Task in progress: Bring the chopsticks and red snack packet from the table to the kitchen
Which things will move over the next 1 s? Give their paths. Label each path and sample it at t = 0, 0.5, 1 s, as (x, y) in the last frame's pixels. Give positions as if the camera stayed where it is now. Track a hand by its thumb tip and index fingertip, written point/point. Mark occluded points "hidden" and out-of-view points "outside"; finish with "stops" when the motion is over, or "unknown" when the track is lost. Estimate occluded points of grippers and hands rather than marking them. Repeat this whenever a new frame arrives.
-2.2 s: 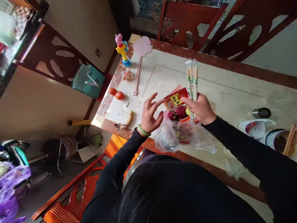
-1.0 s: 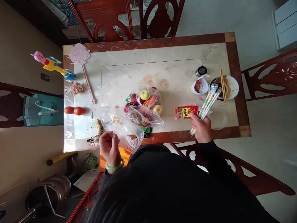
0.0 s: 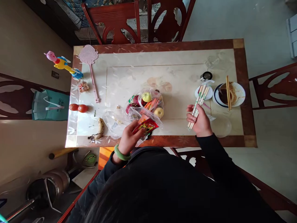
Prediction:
bundle of wrapped chopsticks: (198, 107) (244, 88) (222, 87)
red snack packet: (147, 126) (129, 129) (124, 129)
left hand: (148, 128)/(140, 131) (131, 129)/(129, 127) (126, 128)/(122, 125)
right hand: (194, 101)/(189, 107) (237, 98)/(244, 94) (216, 92)/(217, 91)

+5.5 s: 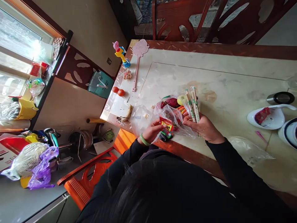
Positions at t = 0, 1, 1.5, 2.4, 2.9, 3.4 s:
bundle of wrapped chopsticks: (194, 108) (182, 102) (181, 110) (163, 145) (125, 159) (116, 212)
red snack packet: (166, 125) (182, 112) (167, 117) (136, 146) (112, 176) outside
left hand: (168, 125)/(169, 122) (183, 112)/(182, 112) (169, 117)/(168, 116) (135, 148)/(137, 142) (112, 176)/(114, 172) outside
right hand: (181, 121)/(187, 120) (170, 121)/(173, 113) (173, 117)/(178, 119) (154, 152)/(154, 148) (121, 167)/(130, 165) (119, 222)/(128, 210)

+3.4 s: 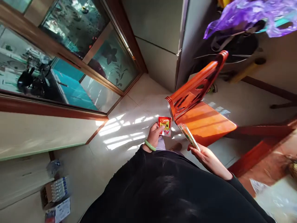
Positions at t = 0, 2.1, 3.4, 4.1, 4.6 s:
bundle of wrapped chopsticks: (191, 138) hidden (66, 34) (75, 24) (81, 27)
red snack packet: (164, 126) (64, 77) (79, 37) (97, 30) (97, 30)
left hand: (167, 125)/(164, 123) (48, 72)/(53, 74) (67, 32)/(68, 33) (76, 24)/(76, 23) (82, 30)/(83, 31)

